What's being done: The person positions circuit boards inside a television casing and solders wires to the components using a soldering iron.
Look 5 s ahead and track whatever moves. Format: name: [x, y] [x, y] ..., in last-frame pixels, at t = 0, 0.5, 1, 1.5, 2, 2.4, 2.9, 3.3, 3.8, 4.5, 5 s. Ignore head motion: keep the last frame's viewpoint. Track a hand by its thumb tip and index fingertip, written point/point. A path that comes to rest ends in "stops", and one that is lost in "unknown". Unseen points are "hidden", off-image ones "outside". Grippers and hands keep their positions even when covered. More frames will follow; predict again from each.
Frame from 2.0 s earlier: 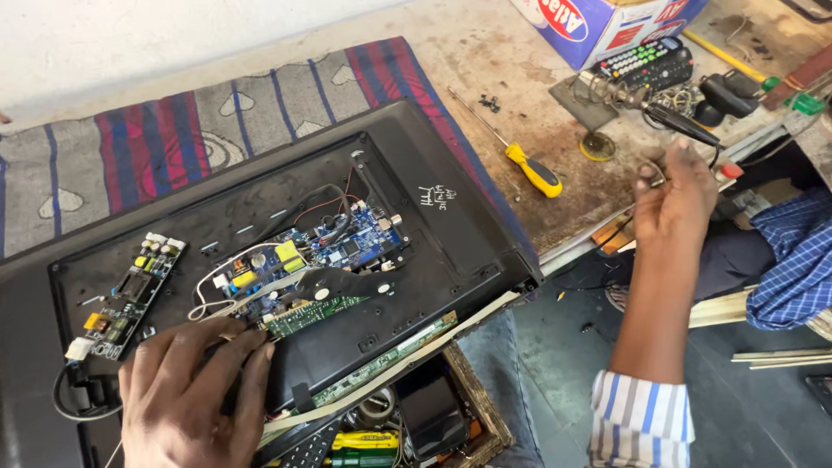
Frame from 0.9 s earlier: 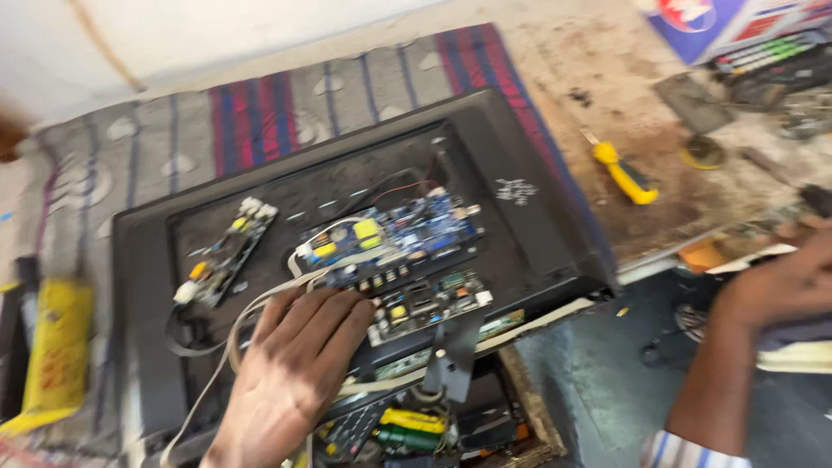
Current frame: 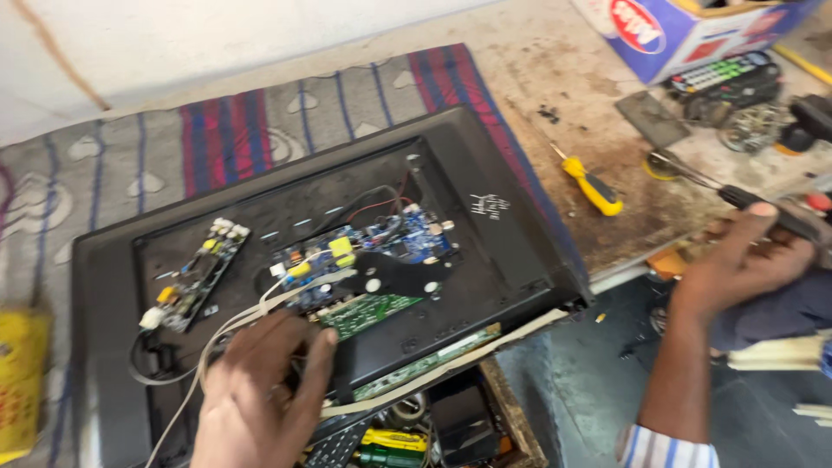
black-handled soldering iron: [737, 196] [750, 194] [764, 205] [634, 315] [503, 340] [481, 345] [479, 347] [481, 347] [480, 348] [472, 350] [467, 339]
green circuit board with black backing sheet: [370, 307] [376, 314] [382, 319] [375, 321] [361, 326] [362, 326] [366, 325] [358, 328] [357, 331] [354, 331] [350, 333]
left hand: [326, 340]/[314, 343] [329, 350]/[322, 341] [328, 363]/[322, 316] [320, 371]/[314, 327] [309, 373]/[300, 369] [308, 372]/[302, 371] [306, 374]/[300, 372] [303, 371]/[288, 378] stops
right hand: [767, 215]/[767, 219] [777, 205]/[774, 212] [770, 229]/[759, 229] [681, 323]/[652, 322] [550, 348]/[537, 330] [521, 354]/[515, 330] [520, 358]/[513, 335] [523, 358]/[516, 334] [518, 356]/[512, 333] [512, 362]/[507, 333] [501, 349]/[500, 317]

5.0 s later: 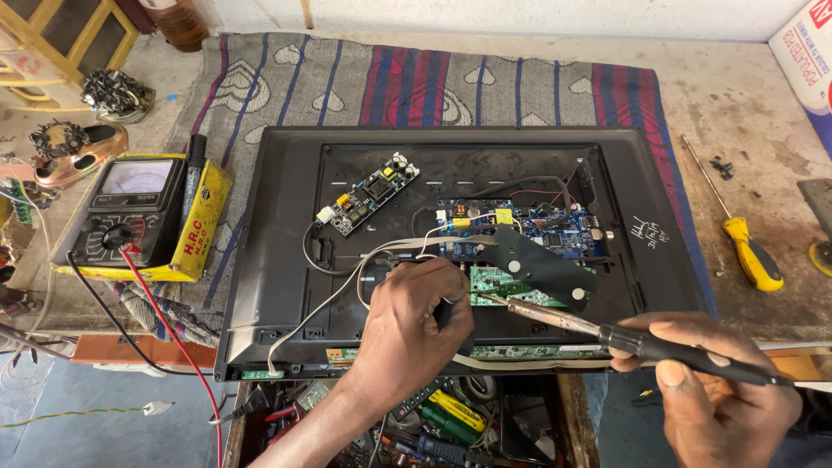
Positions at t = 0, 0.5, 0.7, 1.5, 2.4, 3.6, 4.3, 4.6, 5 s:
right hand: [660, 360]/[666, 330] [663, 358]/[664, 329] [665, 362]/[665, 330] [663, 349]/[665, 311] [659, 365]/[654, 331] [654, 364]/[651, 332] [657, 354]/[656, 324] [658, 352]/[657, 320] [661, 348]/[656, 318]

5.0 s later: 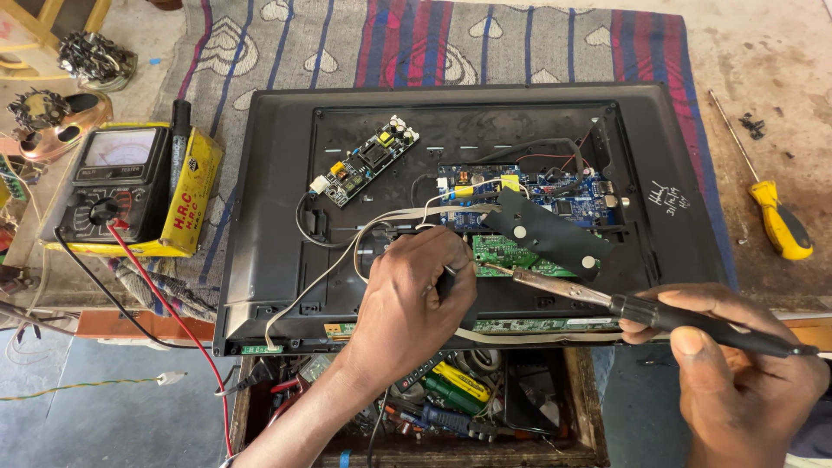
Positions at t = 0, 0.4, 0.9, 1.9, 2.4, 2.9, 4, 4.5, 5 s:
black-handled soldering iron: [633, 308] [632, 306] [628, 317] [629, 318] [629, 314] [630, 305] [678, 316] outside outside
black power cord with stripped wire ends: [380, 413] [380, 414] [383, 412] [386, 412] [387, 411] [387, 412] [404, 387] [400, 391] [395, 395]
left hand: [466, 270]/[455, 268] [465, 270]/[456, 272] [464, 273]/[457, 271] [466, 272]/[461, 265] [465, 273]/[462, 265] [465, 274]/[464, 266] [473, 272]/[469, 263] stops
right hand: [678, 326]/[673, 294] [678, 327]/[671, 294] [670, 342]/[671, 307] [668, 336]/[670, 305] [668, 332]/[670, 300] [677, 326]/[673, 290] [748, 349]/[738, 313] outside unknown

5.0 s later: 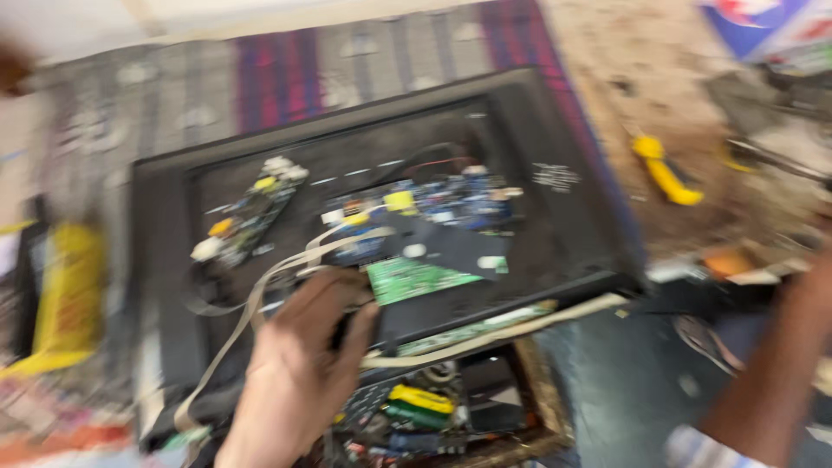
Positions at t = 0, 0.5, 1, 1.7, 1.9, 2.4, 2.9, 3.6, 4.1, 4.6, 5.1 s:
black-handled soldering iron: [788, 235] [689, 260] [531, 376] [526, 378] [526, 378] [527, 376] [522, 381] [499, 411] stops
left hand: [368, 313]/[361, 301] [352, 326]/[347, 313] [357, 335]/[350, 328] [361, 333]/[356, 328] [361, 333]/[355, 329] [363, 332]/[357, 327] [363, 330]/[356, 328] [366, 329]/[359, 326] stops

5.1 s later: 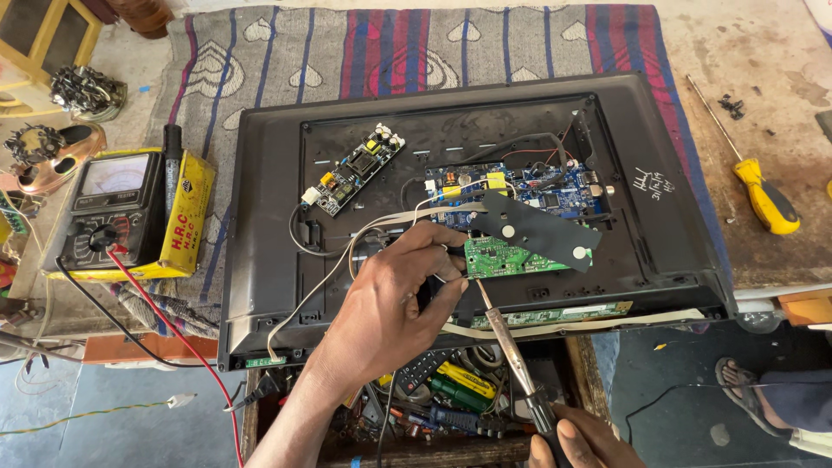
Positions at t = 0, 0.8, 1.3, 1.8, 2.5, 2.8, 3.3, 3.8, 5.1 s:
black-handled soldering iron: [539, 408] [544, 409] [548, 409] [660, 361] outside outside outside [666, 230] [611, 253]
small round flux tin: outside outside outside outside outside outside outside [556, 270] [522, 290]
black power cord with stripped wire ends: [390, 396] [390, 397] [391, 396] [393, 390] [425, 366] [419, 361] [392, 398] [392, 425] [382, 429]
left hand: [459, 285]/[456, 280] [462, 289]/[454, 282] [459, 287]/[454, 281] [457, 282]/[452, 279] [458, 275]/[460, 267] [462, 272]/[461, 262] [467, 270]/[456, 275] [500, 262]/[486, 273] [488, 276]/[473, 303]

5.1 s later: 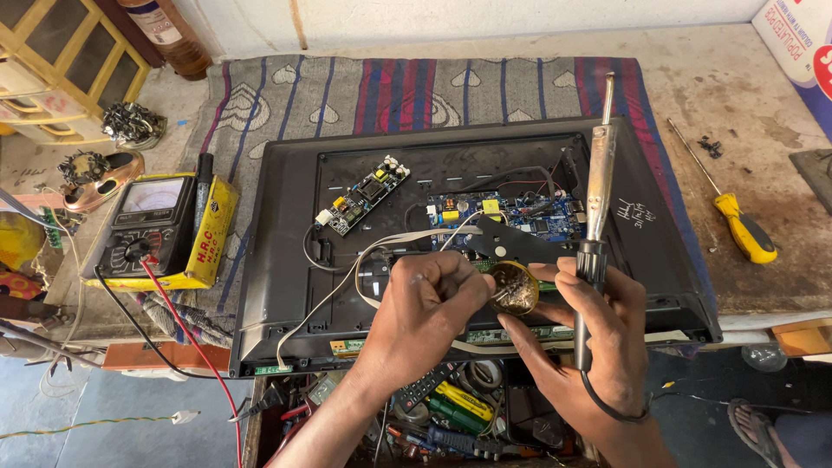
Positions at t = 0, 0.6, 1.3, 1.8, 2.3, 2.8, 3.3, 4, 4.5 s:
black-handled soldering iron: [590, 260] [585, 265] [552, 170] [533, 114] [353, 135] [352, 112] [416, 127] [467, 129] [473, 156]
dark circuit board with white connectors: [365, 196] [365, 196] [365, 196] [365, 196] [369, 195] [368, 187] [405, 220] [440, 200] [454, 210]
small round flux tin: [511, 289] [510, 287] [720, 230] hidden hidden hidden [703, 226] stops
black power cord with stripped wire ends: [385, 419] [386, 416] [397, 340] [391, 341] [402, 334] [395, 342] [395, 353] [390, 326] [393, 321]
left hand: [484, 282]/[470, 307] [482, 274]/[475, 299] [383, 272]/[388, 281] [366, 274]/[378, 281] [384, 278]/[391, 287] [382, 284]/[388, 291] [387, 292]/[390, 294] [365, 250]/[362, 254] [428, 229]/[415, 229]
right hand: [507, 324]/[559, 270] [506, 325]/[554, 273] [720, 254]/[772, 223] [538, 205]/[525, 143] [409, 187]/[352, 155] [400, 177]/[349, 137] [433, 216]/[410, 154] [481, 178]/[462, 136] [497, 186]/[470, 159]

